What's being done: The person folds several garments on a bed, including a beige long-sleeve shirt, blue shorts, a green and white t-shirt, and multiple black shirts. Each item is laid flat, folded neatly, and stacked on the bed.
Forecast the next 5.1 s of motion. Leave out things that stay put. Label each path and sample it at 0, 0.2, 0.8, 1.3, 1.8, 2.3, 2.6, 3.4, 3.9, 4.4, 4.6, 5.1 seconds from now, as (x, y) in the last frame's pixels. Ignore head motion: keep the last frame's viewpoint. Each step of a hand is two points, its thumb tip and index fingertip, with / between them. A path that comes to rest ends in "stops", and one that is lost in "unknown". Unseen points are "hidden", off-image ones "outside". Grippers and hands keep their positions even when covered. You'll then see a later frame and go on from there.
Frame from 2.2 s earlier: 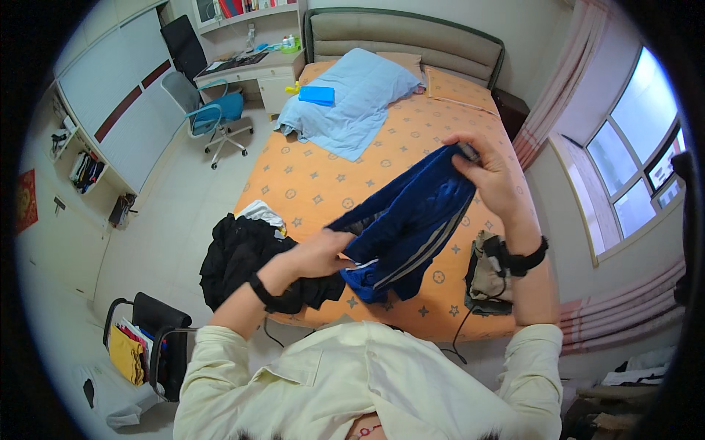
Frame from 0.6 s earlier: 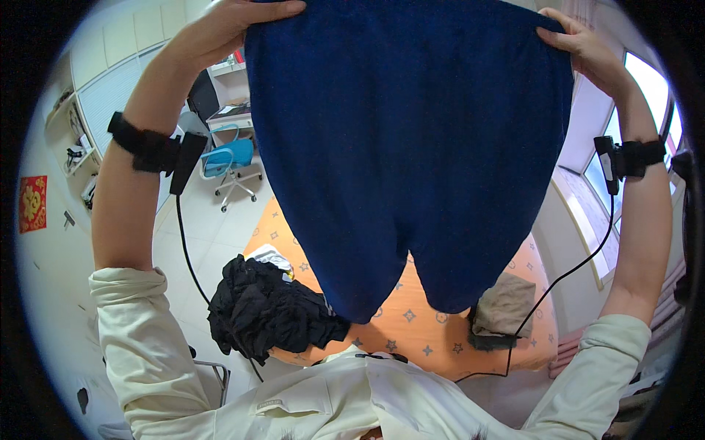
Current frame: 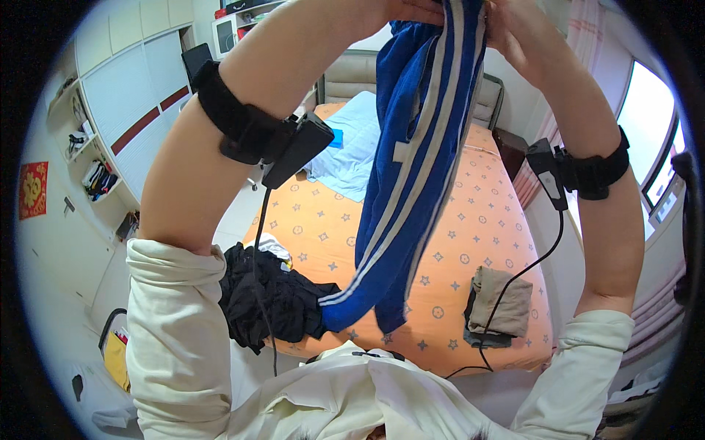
blue track pants with white stripes: (416, 159) (412, 154) (459, 159) (455, 179) (422, 233) (385, 225) (392, 219) (401, 226) (404, 223) (410, 236) (415, 252) (403, 280)
left hand: outside outside (396, 192)/(376, 144) (361, 144)/(372, 153) (379, 169)/(407, 171) (338, 164)/(354, 166) (308, 188)/(352, 181) (370, 183)/(374, 179) (361, 206)/(358, 200) (386, 213)/(381, 215) (394, 226)/(390, 228) (365, 304)/(358, 310)
right hand: outside outside outside (583, 27)/(581, 18) (522, 141)/(499, 140) (447, 241)/(424, 227) (451, 199)/(431, 191) (457, 231)/(463, 209) (452, 241)/(458, 228) (461, 256)/(466, 251) (449, 255)/(454, 252) (415, 332)/(413, 326)

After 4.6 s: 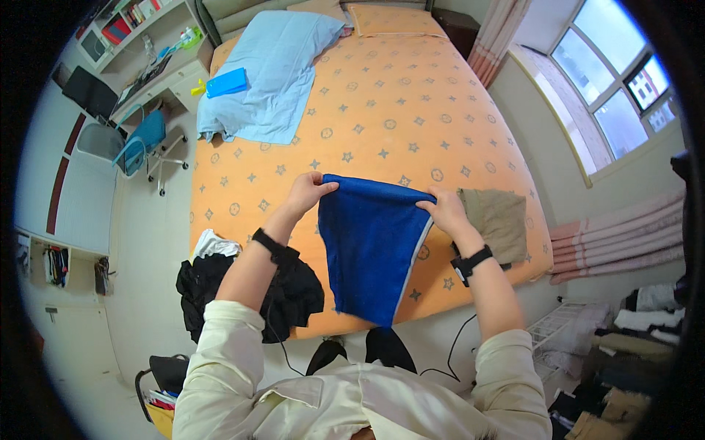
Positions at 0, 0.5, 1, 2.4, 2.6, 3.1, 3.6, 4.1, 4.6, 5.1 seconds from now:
blue track pants with white stripes: (371, 242) (369, 251) (367, 260) (499, 222) stops
green and white t-shirt: (215, 244) (215, 244) (215, 244) (215, 244) (215, 244) (215, 244) (210, 248) (209, 256) (237, 193) (298, 282)
left hand: (335, 185)/(332, 188) (337, 275)/(332, 282) (352, 277)/(346, 275) (462, 220)/(459, 208) (403, 233)/(400, 224) (241, 304)/(236, 304) (246, 315)/(227, 309) (244, 313)/(228, 307) (233, 266)/(236, 257) (254, 261)/(264, 238)
right hand: (420, 205)/(425, 196) (403, 290)/(398, 285) (382, 276)/(381, 272) (474, 237)/(485, 223) (480, 238)/(490, 222) (336, 272)/(334, 267) (242, 251)/(242, 233) (235, 250)/(236, 245) (301, 156)/(287, 137) (364, 232)/(351, 220)

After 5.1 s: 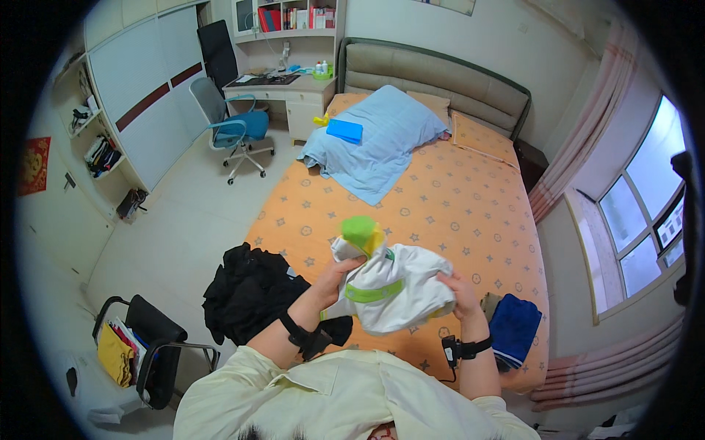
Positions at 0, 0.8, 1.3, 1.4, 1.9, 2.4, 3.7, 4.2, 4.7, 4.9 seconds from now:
green and white t-shirt: (391, 284) (363, 288) (384, 286) (383, 294) (367, 284) (374, 270) (403, 290) (401, 313) (401, 301) (399, 302)
left hand: (361, 258)/(371, 249) (355, 267)/(360, 222) (374, 266)/(376, 264) (370, 258)/(373, 256) (273, 194)/(284, 188) (264, 178)/(269, 174) (306, 320)/(310, 320) (311, 344)/(311, 343) (331, 302)/(323, 288) (335, 310)/(334, 294)
right hand: (438, 276)/(430, 267) (386, 283)/(383, 264) (390, 286)/(391, 258) (406, 283)/(400, 259) (488, 270)/(496, 259) (526, 271)/(523, 268) (464, 352)/(462, 351) (454, 381)/(452, 381) (449, 343)/(460, 333) (432, 356)/(434, 339)

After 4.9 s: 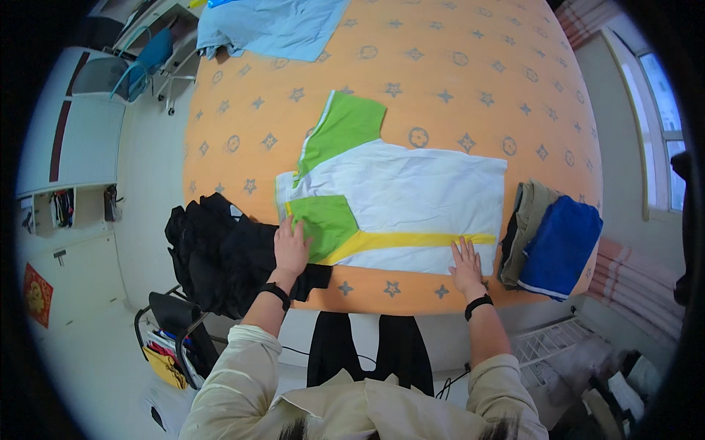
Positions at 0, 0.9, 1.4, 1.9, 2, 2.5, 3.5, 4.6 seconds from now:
green and white t-shirt: (391, 207) (392, 200) (389, 234) (374, 227) (372, 227) (373, 227) (358, 235) (359, 224)
left hand: (305, 241)/(295, 221) (323, 135)/(321, 130) (308, 250)/(308, 241) (288, 230)/(278, 221) (296, 221)/(285, 213) (328, 247)/(323, 230) (309, 258)/(312, 252) (301, 228)/(291, 227)
right hand: (453, 268)/(455, 242) (489, 178)/(486, 171) (482, 261)/(480, 259) (438, 248)/(432, 242) (382, 241)/(378, 235) (322, 202)/(317, 186) (330, 203)/(326, 193) (362, 206)/(368, 188)

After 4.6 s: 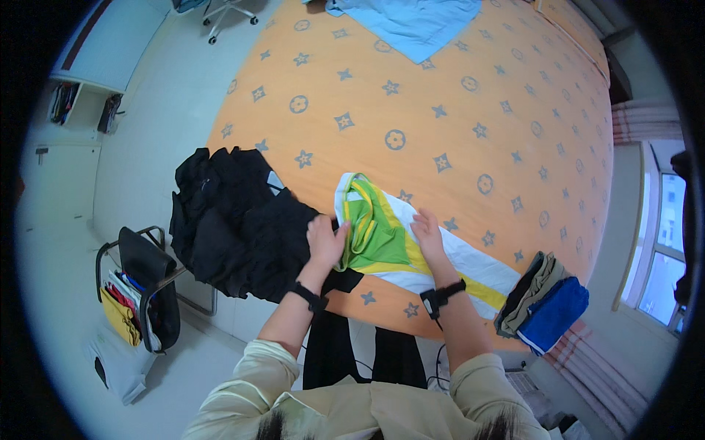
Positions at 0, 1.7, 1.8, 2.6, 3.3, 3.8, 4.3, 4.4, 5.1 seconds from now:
green and white t-shirt: (405, 242) (409, 246) (407, 245) (404, 241) (418, 247) (453, 262) stops
left hand: (344, 225)/(332, 219) (377, 264)/(377, 259) (377, 263)/(377, 260) (396, 269)/(387, 265) (407, 260)/(400, 260) (413, 244)/(396, 236) (422, 243)/(412, 243) (415, 247)/(408, 246) (398, 234)/(394, 228)
right hand: (411, 224)/(420, 209) (451, 277)/(460, 272) (456, 273)/(462, 271) (450, 272)/(449, 268) (461, 282)/(467, 276) (491, 293)/(499, 289) (489, 297)/(496, 293) (489, 296)/(496, 293) (475, 291)/(485, 281)

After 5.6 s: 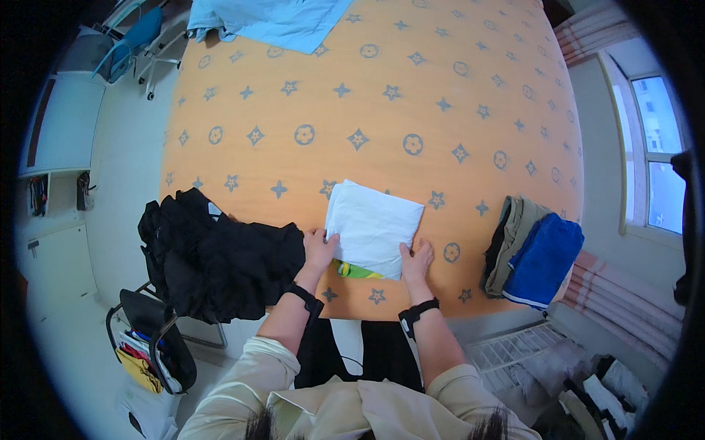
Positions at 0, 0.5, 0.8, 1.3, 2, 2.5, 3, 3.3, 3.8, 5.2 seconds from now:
green and white t-shirt: (371, 229) (458, 252) (596, 298) (574, 271) (540, 299) stops
black shirt: hidden hidden hidden hidden (205, 288) (207, 279) (188, 297) (162, 315) (218, 348) outside
left hand: (336, 238)/(325, 234) (396, 254)/(390, 239) (543, 258)/(549, 237) (437, 282)/(445, 274) (245, 305)/(242, 302) (203, 296)/(187, 281) (160, 284)/(164, 280) (125, 299)/(129, 297) (131, 310)/(129, 268) (117, 290)/(124, 281)
right hand: (398, 246)/(414, 237) (458, 265)/(467, 248) (536, 303)/(544, 296) (534, 263)/(550, 250) (444, 245)/(447, 230) (281, 316)/(276, 302) (260, 323)/(255, 306) (226, 351)/(219, 306) (267, 330)/(251, 294) unknown

